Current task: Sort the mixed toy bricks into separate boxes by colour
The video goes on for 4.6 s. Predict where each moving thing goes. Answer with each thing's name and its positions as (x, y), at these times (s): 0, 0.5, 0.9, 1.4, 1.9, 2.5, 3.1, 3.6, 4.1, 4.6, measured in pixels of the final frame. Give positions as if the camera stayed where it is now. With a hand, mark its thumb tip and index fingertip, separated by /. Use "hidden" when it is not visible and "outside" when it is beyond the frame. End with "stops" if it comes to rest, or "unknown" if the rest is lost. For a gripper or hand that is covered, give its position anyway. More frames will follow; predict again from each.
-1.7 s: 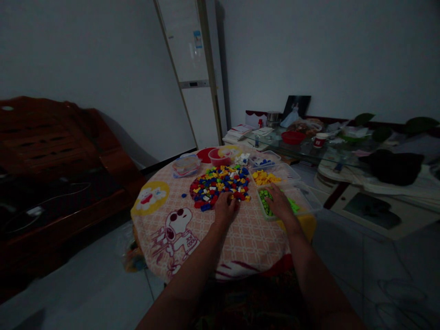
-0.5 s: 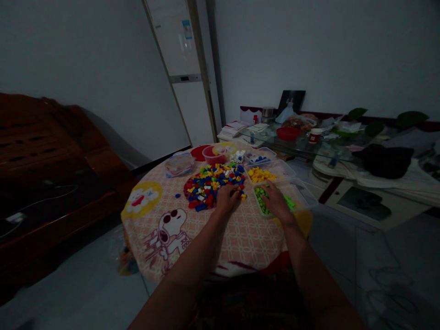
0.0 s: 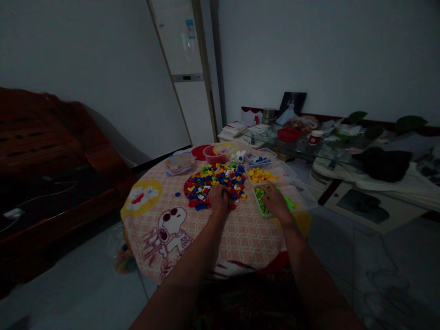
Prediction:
small yellow toy brick: (243, 196) (243, 196) (243, 196) (243, 196) (243, 196) (243, 196) (243, 196) (244, 196) (245, 196) (237, 190)
left hand: (224, 193)/(229, 191) (229, 190)/(234, 189) (228, 190)/(231, 188) (253, 179)/(257, 170) (233, 185)/(236, 182) (237, 189)/(238, 189) (233, 179)/(235, 177) (254, 178)/(251, 164) (244, 200)/(245, 195) (236, 194)/(237, 189)

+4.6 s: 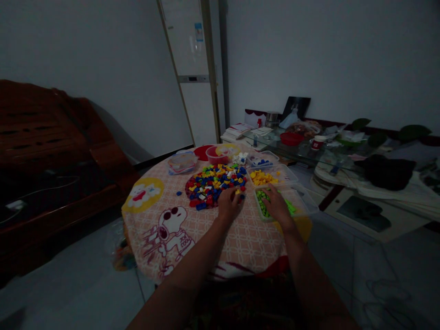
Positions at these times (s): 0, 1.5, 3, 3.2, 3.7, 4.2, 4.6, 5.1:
left hand: (237, 195)/(238, 191) (240, 183)/(245, 176) (260, 178)/(264, 168) (249, 180)/(253, 174) (245, 194)/(245, 191) (228, 188)/(232, 187) (228, 187)/(231, 185) (246, 181)/(248, 179)

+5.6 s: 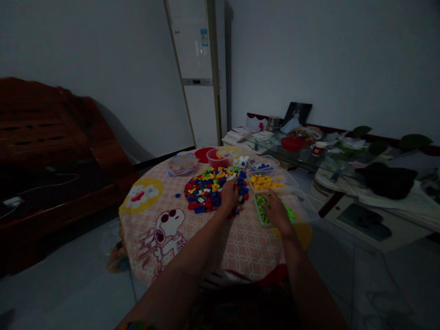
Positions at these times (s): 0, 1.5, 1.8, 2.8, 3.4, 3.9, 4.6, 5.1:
left hand: (236, 188)/(239, 178) (257, 181)/(257, 171) (249, 186)/(250, 173) (223, 195)/(224, 183) (220, 194)/(222, 186) (232, 191)/(233, 187) (240, 189)/(243, 176) (223, 191)/(225, 191)

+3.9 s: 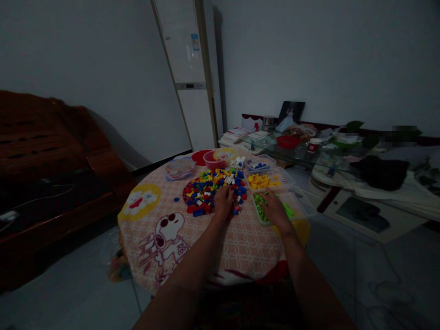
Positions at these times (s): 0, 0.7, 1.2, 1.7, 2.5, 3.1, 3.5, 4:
left hand: (230, 192)/(231, 189) (238, 189)/(240, 177) (221, 192)/(223, 192) (219, 191)/(222, 185) (245, 184)/(246, 173) (227, 192)/(228, 189) (225, 192)/(228, 188) (230, 194)/(232, 190)

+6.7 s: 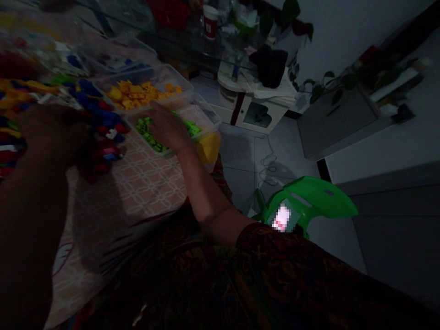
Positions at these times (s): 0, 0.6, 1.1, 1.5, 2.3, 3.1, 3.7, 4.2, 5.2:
right hand: (150, 125)/(148, 116) (156, 131)/(148, 124) (156, 132)/(150, 126) stops

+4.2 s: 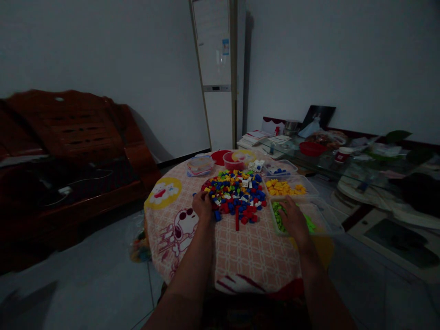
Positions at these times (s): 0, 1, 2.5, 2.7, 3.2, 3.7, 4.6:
left hand: (206, 196)/(206, 192) (213, 198)/(213, 195) (234, 187)/(235, 183) (265, 190)/(266, 183) (226, 193)/(227, 190) (223, 197)/(225, 193) (227, 191)/(229, 187)

